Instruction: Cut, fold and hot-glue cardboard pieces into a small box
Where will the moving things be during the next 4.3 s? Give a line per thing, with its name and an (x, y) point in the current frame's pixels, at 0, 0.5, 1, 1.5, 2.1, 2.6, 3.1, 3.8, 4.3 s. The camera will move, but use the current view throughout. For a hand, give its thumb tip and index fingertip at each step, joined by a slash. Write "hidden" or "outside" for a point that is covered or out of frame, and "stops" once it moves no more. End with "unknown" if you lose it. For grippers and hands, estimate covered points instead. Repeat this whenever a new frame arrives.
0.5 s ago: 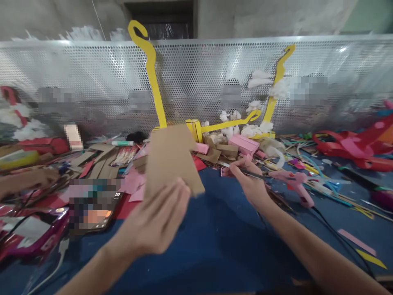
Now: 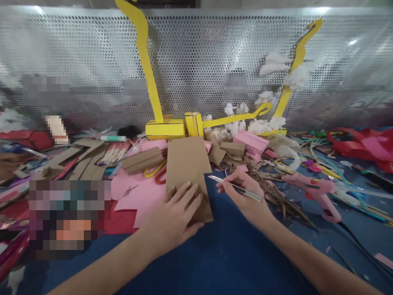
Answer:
notched brown cardboard sheet: (188, 179) (191, 179) (193, 185) (196, 178) (191, 192) (176, 185) (175, 177) (194, 175) (209, 207)
silver craft knife: (236, 188) (233, 188) (236, 186) (247, 187) (233, 195) (240, 193) (240, 196) (269, 188) (238, 185)
left hand: (200, 224)/(203, 197) (189, 199)/(195, 179) (188, 213)/(194, 183) (178, 201)/(183, 165) (199, 246)/(194, 193) (186, 202)/(188, 193) (183, 194)/(189, 182) (183, 153)/(182, 157) (171, 179)/(167, 188)
right hand: (223, 180)/(226, 184) (221, 181)/(221, 183) (226, 176)/(224, 178) (235, 174)/(227, 172) (218, 185)/(215, 186) (226, 182)/(222, 185) (228, 186)/(224, 188) (269, 172)/(244, 158) (228, 178)/(222, 180)

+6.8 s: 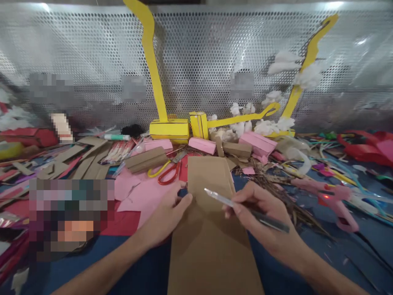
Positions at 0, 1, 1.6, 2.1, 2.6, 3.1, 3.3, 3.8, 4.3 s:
notched brown cardboard sheet: (212, 229) (214, 237) (215, 243) (213, 242) (213, 234) (213, 230) (211, 232) (212, 232) (213, 235)
silver craft knife: (246, 211) (209, 186) (195, 184) (200, 181) (224, 176) (205, 186) (194, 193) (191, 194) (204, 175)
left hand: (194, 193)/(196, 191) (195, 197)/(198, 193) (195, 197)/(195, 195) (194, 196)/(195, 193) (194, 195)/(196, 193) (195, 192)/(201, 190) (191, 189)/(201, 191) (193, 192)/(204, 194) (195, 195)/(191, 180)
right hand: (235, 204)/(238, 209) (193, 171)/(207, 190) (211, 136)/(192, 168) (197, 149)/(190, 173) (221, 174)/(230, 177) (207, 190)/(211, 188) (199, 197)/(202, 196) (201, 198)/(211, 212) (217, 179)/(211, 175)

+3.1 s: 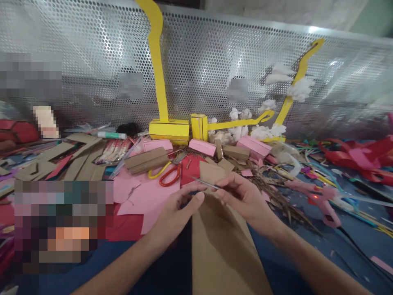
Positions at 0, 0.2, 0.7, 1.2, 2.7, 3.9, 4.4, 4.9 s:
notched brown cardboard sheet: (223, 231) (222, 233) (222, 233) (222, 236) (232, 236) (230, 237) stops
silver craft knife: (214, 188) (202, 195) (200, 195) (211, 177) (246, 193) (235, 192) stops
left hand: (205, 193)/(208, 191) (201, 190)/(208, 193) (202, 194)/(211, 195) (203, 197)/(197, 181) (221, 218)/(223, 222) (218, 219)/(215, 222) stops
right hand: (216, 191)/(219, 190) (209, 198)/(210, 198) (211, 200)/(219, 213) (226, 180)/(218, 176) (271, 160)/(270, 189) (233, 162)/(247, 189) (232, 162)/(245, 183) (228, 166)/(240, 188)

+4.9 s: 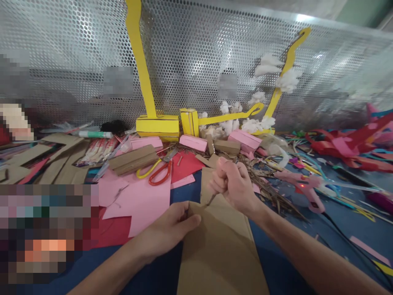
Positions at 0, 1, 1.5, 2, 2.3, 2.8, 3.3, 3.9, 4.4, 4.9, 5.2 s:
notched brown cardboard sheet: (221, 234) (220, 234) (220, 234) (220, 234) (217, 229) stops
silver craft knife: (221, 187) (224, 185) (221, 185) (219, 186) (223, 179) (223, 178) (223, 178) (222, 181) (221, 182) (219, 180) (219, 177)
left hand: (206, 215)/(204, 220) (209, 214)/(205, 219) (209, 215)/(206, 220) (209, 215)/(204, 219) (204, 213)/(203, 213) (204, 207)/(200, 219) (200, 208)/(200, 219) (198, 207)/(195, 218) (199, 207)/(192, 218) (198, 207)/(193, 217) (198, 204)/(198, 214)
right hand: (216, 161)/(229, 182) (223, 154)/(237, 178) (217, 157)/(229, 179) (216, 163)/(226, 184) (212, 171)/(208, 175) (212, 183)/(225, 194) (212, 178)/(229, 195) (207, 183)/(219, 205) (203, 196)/(201, 197) (203, 194)/(203, 195) (203, 189)/(205, 190)

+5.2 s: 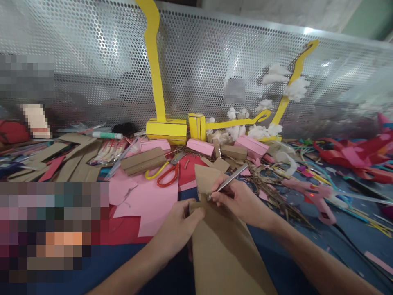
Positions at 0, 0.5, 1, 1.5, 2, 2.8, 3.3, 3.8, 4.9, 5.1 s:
right hand: (212, 193)/(214, 194) (211, 193)/(213, 194) (212, 191)/(212, 193) (221, 185)/(212, 188) (228, 175)/(221, 180) (214, 185)/(229, 200) (216, 189)/(226, 207) (213, 192)/(218, 207) (215, 189)/(221, 204) (213, 188)/(219, 204)

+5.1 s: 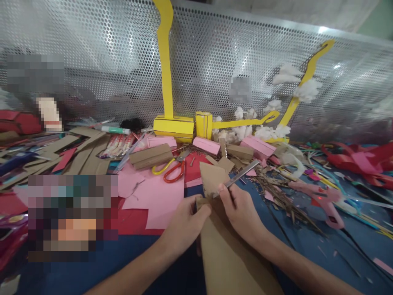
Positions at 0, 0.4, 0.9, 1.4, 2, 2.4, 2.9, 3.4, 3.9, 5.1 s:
right hand: (220, 186)/(226, 202) (219, 186)/(229, 203) (226, 182)/(225, 186) (227, 182)/(225, 186) (228, 181)/(226, 185) (225, 185)/(224, 189) (222, 189)/(219, 193) (225, 183)/(223, 185) (227, 179)/(225, 182) (220, 186)/(218, 191)

